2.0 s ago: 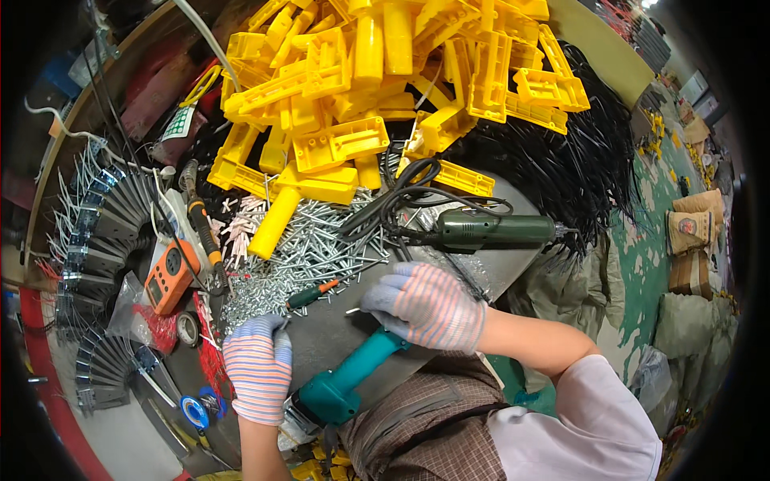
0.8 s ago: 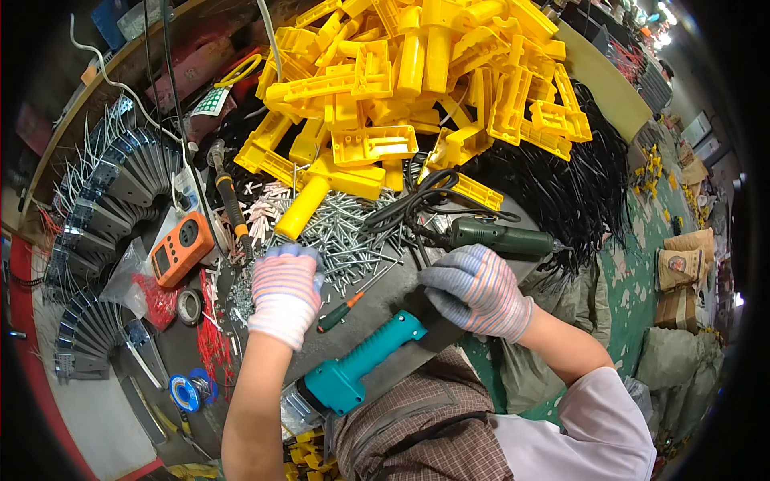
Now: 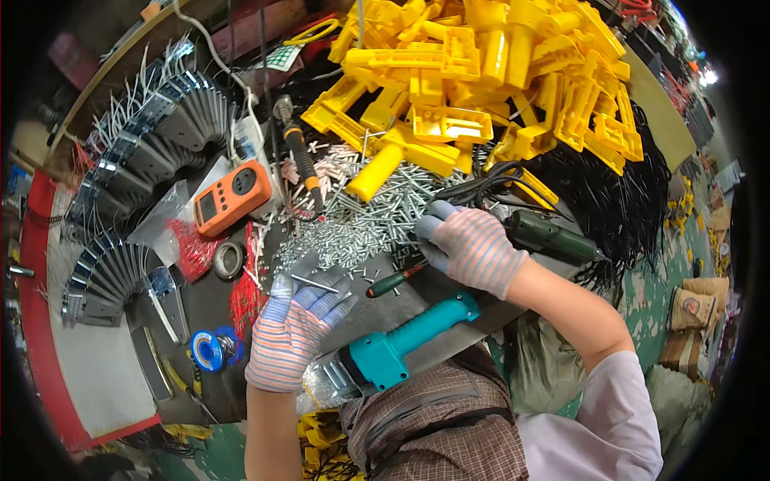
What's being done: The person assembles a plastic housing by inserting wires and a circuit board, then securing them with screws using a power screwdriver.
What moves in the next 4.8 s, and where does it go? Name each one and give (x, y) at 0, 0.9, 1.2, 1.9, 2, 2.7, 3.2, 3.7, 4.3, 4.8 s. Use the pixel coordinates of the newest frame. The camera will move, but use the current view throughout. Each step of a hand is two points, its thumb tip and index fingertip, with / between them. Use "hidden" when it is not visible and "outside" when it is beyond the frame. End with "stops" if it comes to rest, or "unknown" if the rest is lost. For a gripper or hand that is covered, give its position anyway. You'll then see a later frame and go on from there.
long silver screw: (315, 284) (313, 329) (317, 322) (316, 313) (315, 311) (315, 319) (314, 325) (319, 314) stops
long silver screw: hidden hidden hidden hidden hidden hidden hidden hidden (442, 202) (346, 311)
long silver screw: hidden hidden (321, 321) (306, 305) (306, 303) (336, 285) (420, 265) hidden hidden hidden
left hand: (281, 275)/(312, 257) (320, 335)/(313, 323) (319, 331)/(310, 322) (320, 324)/(310, 313) (317, 322)/(308, 313) (294, 285)/(281, 259) (312, 325)/(307, 314) (318, 320)/(319, 310) (314, 317)/(313, 304) (319, 324)/(315, 309)
right hand: (434, 248)/(433, 239) (332, 330)/(322, 315) (324, 325)/(317, 309) (324, 324)/(320, 305) (324, 322)/(320, 303) (336, 283)/(338, 285) (432, 261)/(428, 252) (452, 236)/(458, 233) (440, 220)/(439, 212) (357, 317)/(352, 304)

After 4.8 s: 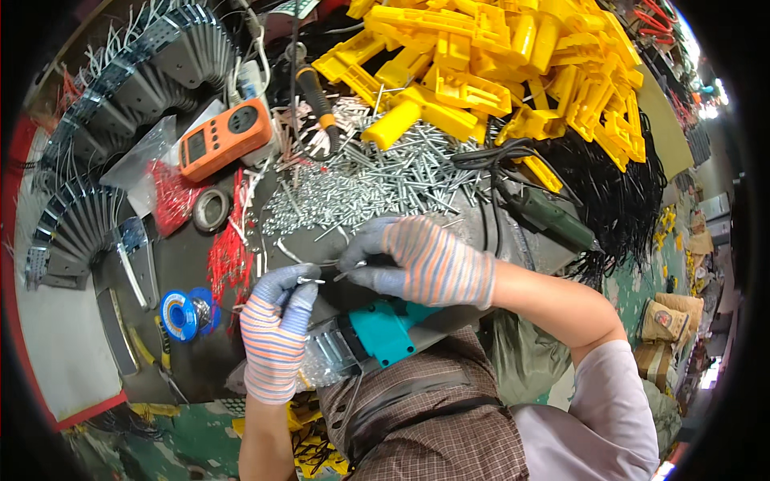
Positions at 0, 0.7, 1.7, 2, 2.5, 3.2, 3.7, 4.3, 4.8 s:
teal plastic tool housing with wrapped metal plate: (385, 329) (385, 329) (385, 329) (385, 329) (385, 329) (420, 301) (439, 290) (443, 284) (457, 284)
dark green power screwdriver: (552, 218) (552, 218) (552, 218) (552, 218) (552, 218) (552, 218) (545, 220) (645, 202) (621, 222)
long silver screw: (310, 281) (298, 279) (297, 287) (346, 284) hidden hidden hidden hidden hidden
long silver screw: (345, 274) (309, 280) (330, 282) (436, 303) (410, 330) hidden hidden hidden hidden
left hand: (311, 289)/(307, 271) (298, 290)/(291, 279) (280, 284)/(281, 247) (323, 271)/(329, 253) (384, 289)/(392, 273) (414, 297)/(401, 293) (432, 314)/(424, 270) (446, 305)/(424, 266) (450, 311)/(434, 269)
right hand: (358, 281)/(351, 267) (309, 296)/(311, 270) (326, 250)/(311, 237) (455, 299)/(450, 281) (424, 336)/(425, 320) (408, 360)/(400, 323) (555, 243)/(553, 209) (668, 223)/(608, 139) (597, 268)/(559, 210)

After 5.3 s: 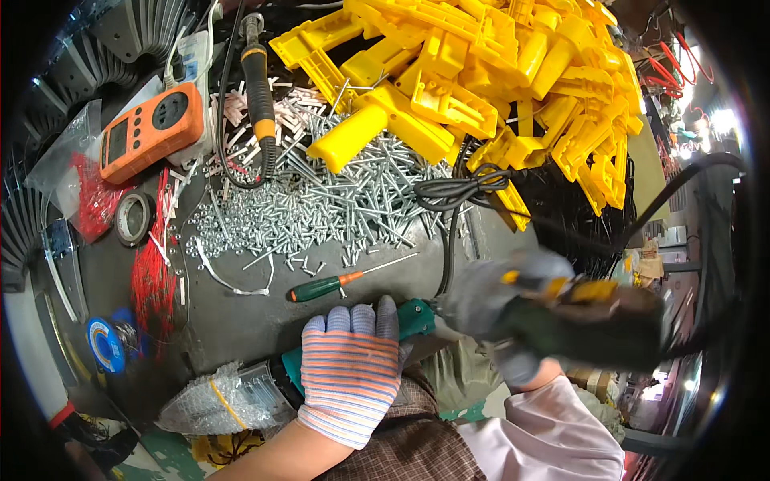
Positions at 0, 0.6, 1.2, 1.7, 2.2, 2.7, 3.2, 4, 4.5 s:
dark green power screwdriver: (565, 325) (592, 342) (582, 318) (589, 354) (590, 323) (593, 373) (596, 364) (588, 359) (582, 386)
left hand: (396, 351)/(377, 307) (395, 352)/(379, 307) (401, 350)/(381, 308) (398, 351)/(381, 307) (392, 341)/(377, 298) (397, 341)/(382, 297) (395, 341)/(380, 300) (407, 338)/(386, 304) (406, 338)/(388, 304)
right hand: (503, 379)/(519, 265) (565, 410)/(570, 285) (634, 358)/(605, 240) (487, 369)/(504, 288) (466, 354)/(474, 313) (537, 365)/(520, 346) (546, 392)/(547, 340) (535, 397)/(531, 351) (496, 411)/(535, 361)

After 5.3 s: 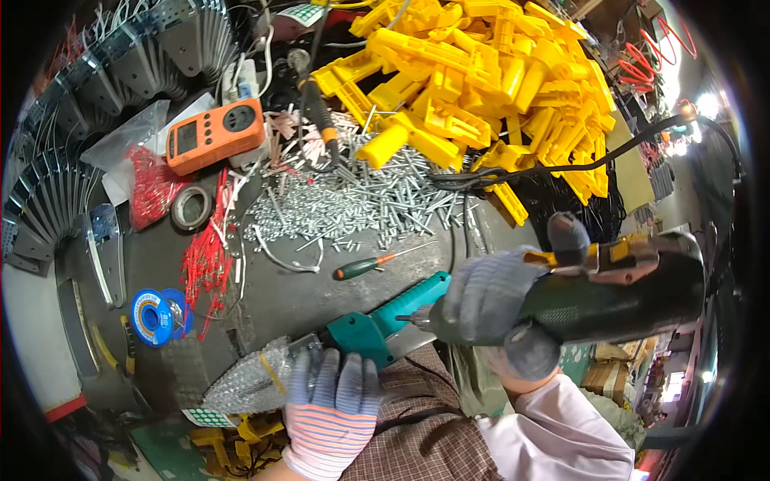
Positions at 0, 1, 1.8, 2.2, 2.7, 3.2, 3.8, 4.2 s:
teal plastic tool housing with wrapped metal plate: (365, 335) (362, 330) (370, 334) (366, 331) (367, 332) (359, 330) (348, 334) (343, 340)
dark green power screwdriver: (577, 298) (507, 263) (528, 408) (542, 353) (504, 419) (527, 350) (494, 282) (490, 279)
left hand: (372, 395)/(373, 367) (371, 369)/(372, 357) (334, 375)/(332, 333) (336, 366)/(328, 323) (341, 369)/(333, 325) (337, 366)/(327, 321) (318, 375)/(303, 326) (318, 382)/(299, 335)
right hand: (517, 361)/(495, 315) (368, 341)/(342, 287) (455, 410)/(426, 389) (430, 392)/(449, 332) (410, 428)/(415, 400) (433, 410)/(391, 366) (542, 244)/(519, 225) (536, 243)/(510, 220)

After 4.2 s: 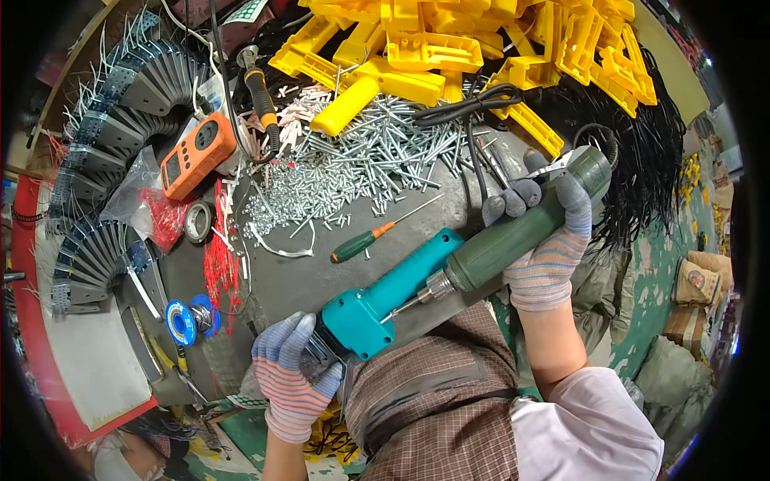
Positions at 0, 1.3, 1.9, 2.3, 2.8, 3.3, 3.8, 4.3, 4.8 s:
teal plastic tool housing with wrapped metal plate: (361, 320) (384, 313) (379, 316) (376, 323) (384, 327) (384, 328) (387, 329) (384, 331) (389, 321)
dark green power screwdriver: (515, 233) (523, 242) (522, 233) (500, 208) (496, 210) (504, 214) (506, 217) (497, 213) (502, 211)
left hand: (342, 364)/(309, 320) (357, 357)/(341, 310) (356, 360)/(328, 309) (352, 366)/(321, 315) (360, 368)/(336, 306) (358, 372)/(341, 310) (358, 376)/(344, 317) (360, 374)/(338, 311) (365, 361)/(346, 298)
right hand: (568, 177)/(529, 151) (572, 191)/(549, 171) (567, 177)/(534, 154) (545, 154)/(511, 130) (535, 147)/(508, 135) (544, 149)/(514, 136) (549, 154)/(521, 140) (542, 154)/(516, 145) (536, 147)/(516, 137)

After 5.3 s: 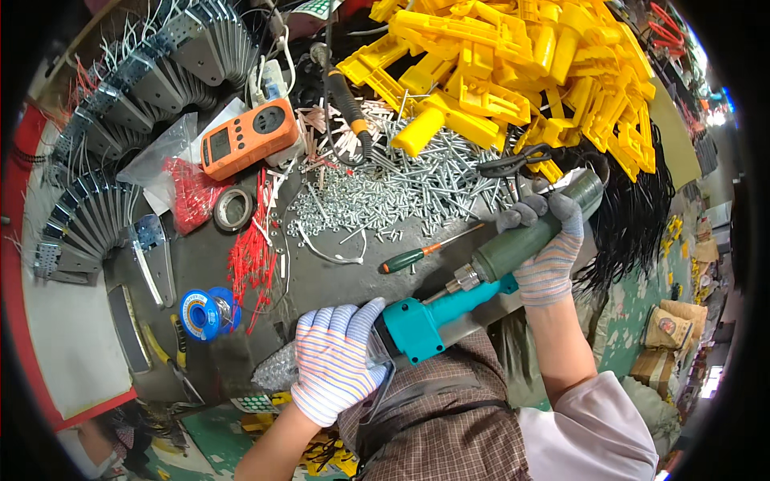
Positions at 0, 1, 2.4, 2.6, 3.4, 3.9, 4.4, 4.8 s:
teal plastic tool housing with wrapped metal plate: (415, 328) (392, 331) (399, 309) (394, 312) (394, 317) (399, 315) (393, 320) (399, 319)
dark green power screwdriver: (527, 238) (542, 276) (558, 289) (549, 275) (537, 271) (549, 257) (532, 237) (534, 241)
left hand: (385, 360)/(378, 304) (368, 367)/(337, 324) (348, 340)/(341, 311) (383, 354)/(347, 317) (385, 356)/(351, 322) (376, 349)/(354, 326) (360, 341)/(350, 335) (362, 336)/(354, 335)
right hand: (559, 195)/(548, 186) (588, 239)/(558, 217) (606, 258)/(581, 225) (592, 242)/(567, 210) (576, 239)/(558, 218) (590, 225)/(566, 196) (563, 195)/(547, 193) (561, 205)/(549, 195)

